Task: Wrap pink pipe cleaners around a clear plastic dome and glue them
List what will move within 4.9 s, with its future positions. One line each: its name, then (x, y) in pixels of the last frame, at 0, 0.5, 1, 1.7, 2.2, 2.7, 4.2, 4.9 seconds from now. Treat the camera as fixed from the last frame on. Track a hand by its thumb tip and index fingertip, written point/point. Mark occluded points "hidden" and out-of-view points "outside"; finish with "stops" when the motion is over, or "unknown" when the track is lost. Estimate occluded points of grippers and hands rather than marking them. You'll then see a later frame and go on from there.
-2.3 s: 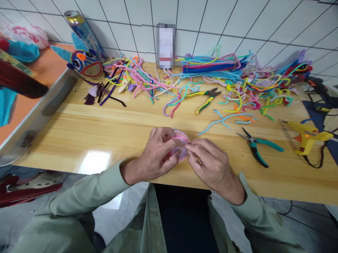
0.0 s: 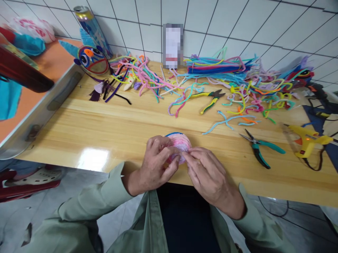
dome wrapped in pink and lilac pipe cleaners: (178, 148) (178, 148) (179, 149) (177, 148) (177, 148) (177, 149) (175, 149) (172, 152)
right hand: (193, 161)/(180, 155) (193, 161)/(179, 153) (194, 159)/(182, 154) (191, 163)/(181, 158) (188, 163)/(177, 161) (188, 163)/(178, 161) (189, 159)/(179, 160) (185, 161)/(175, 162)

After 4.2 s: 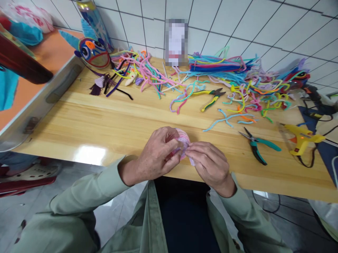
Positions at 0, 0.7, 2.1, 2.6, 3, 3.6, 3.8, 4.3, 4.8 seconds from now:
dome wrapped in pink and lilac pipe cleaners: (178, 143) (176, 146) (175, 148) (172, 148) (171, 149) (171, 150) (170, 151) (169, 152) (168, 154)
left hand: (178, 151)/(183, 148) (178, 154)/(181, 151) (171, 154)/(176, 154) (169, 151)/(176, 151) (169, 151)/(176, 150) (167, 152)/(172, 155) (166, 154)/(172, 155) (165, 158)/(172, 159) (166, 159)/(170, 159)
right hand: (192, 153)/(182, 154) (188, 155)/(179, 156) (186, 158)/(177, 159) (183, 159)/(174, 159) (181, 159)/(174, 159) (180, 161)/(170, 160) (179, 160)/(170, 160) (178, 165)/(171, 165) (178, 163)/(172, 164)

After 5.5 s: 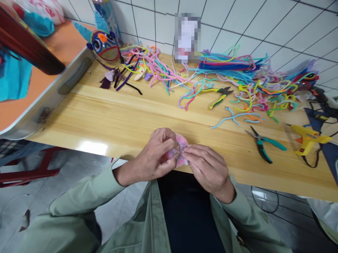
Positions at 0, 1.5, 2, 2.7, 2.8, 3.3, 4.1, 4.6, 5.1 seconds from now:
dome wrapped in pink and lilac pipe cleaners: (177, 150) (176, 153) (174, 153) (174, 154) (173, 154) (175, 152) (189, 140) stops
left hand: (175, 154)/(180, 153) (173, 155)/(177, 156) (175, 157)/(177, 159) (174, 157)/(179, 154) (175, 156)/(180, 155) (181, 160)/(183, 147) (191, 143)/(193, 140) stops
right hand: (189, 157)/(180, 157) (187, 163)/(179, 162) (187, 165)/(179, 163) (186, 164)/(176, 163) (186, 163)/(177, 162) (188, 156)/(182, 157) (201, 146)/(195, 146) stops

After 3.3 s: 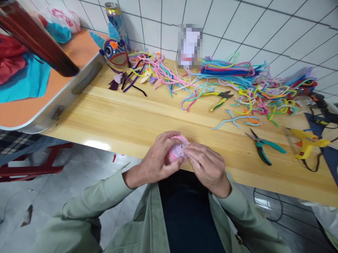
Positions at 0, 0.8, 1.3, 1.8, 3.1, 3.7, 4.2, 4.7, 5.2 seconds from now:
dome wrapped in pink and lilac pipe cleaners: (177, 148) (189, 138) (192, 138) (190, 138) (190, 141) (189, 142) stops
left hand: (182, 157)/(184, 144) (192, 141)/(194, 138) (192, 141)/(196, 141) (191, 143)/(196, 139) (186, 151)/(195, 148) (187, 151)/(193, 150) (194, 147)/(194, 147) (193, 142)/(194, 146) (191, 143)/(194, 146)
right hand: (188, 153)/(183, 153) (201, 144)/(195, 143) (202, 144)/(197, 144) (200, 145)/(195, 144) (200, 149)/(195, 145) (201, 149)/(197, 146) (199, 148)/(195, 146) (198, 148)/(194, 145) (197, 150)/(193, 147)

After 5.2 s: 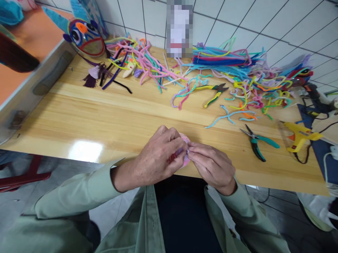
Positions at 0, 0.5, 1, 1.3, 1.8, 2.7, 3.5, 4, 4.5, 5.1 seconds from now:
dome wrapped in pink and lilac pipe cleaners: (180, 150) (179, 150) (178, 153) (178, 154) (180, 155) (178, 155) (177, 156) (176, 156) (176, 157) (179, 156)
left hand: (183, 151)/(186, 154) (182, 154)/(184, 153) (178, 158)/(183, 155) (179, 158)/(186, 157) (181, 158)/(188, 155) (178, 161)/(184, 160) (177, 160)/(182, 160) (177, 157)/(184, 152) (178, 157)/(184, 144) (181, 160)/(180, 138)
right hand: (190, 156)/(185, 155) (189, 156)/(184, 155) (187, 157)/(183, 159) (188, 158)/(184, 159) (195, 162)/(184, 162) (185, 159)/(184, 163) (186, 161)/(183, 163) (186, 159)/(182, 162) (186, 160)/(182, 162) (186, 166)/(191, 155)

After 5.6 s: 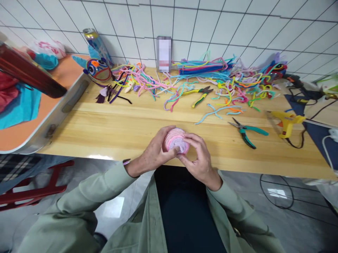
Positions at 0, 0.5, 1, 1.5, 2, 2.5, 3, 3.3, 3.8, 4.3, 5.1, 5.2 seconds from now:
dome wrapped in pink and lilac pipe cleaners: (177, 142) (179, 132) (178, 121) (177, 119) (177, 120) stops
teal-handled needle-nose pliers: (244, 129) (244, 129) (244, 129) (244, 132) (199, 130) (192, 128) (192, 128) (191, 128) (192, 130) (196, 128) (250, 125) (248, 122)
left hand: (178, 149)/(176, 128) (183, 136)/(178, 118) (182, 121)/(174, 111) (178, 116)/(174, 111) (178, 119)/(174, 110) (181, 125)/(176, 111) stops
right hand: (178, 152)/(182, 139) (190, 147)/(195, 132) (239, 138)/(252, 125) (238, 137)/(240, 126) (200, 137)/(202, 122) (194, 136)/(195, 119) (192, 137)/(194, 119) (192, 136)/(194, 119) (193, 137)/(192, 126) (199, 138)/(197, 125) (234, 129)/(243, 123) (215, 132)/(219, 122)

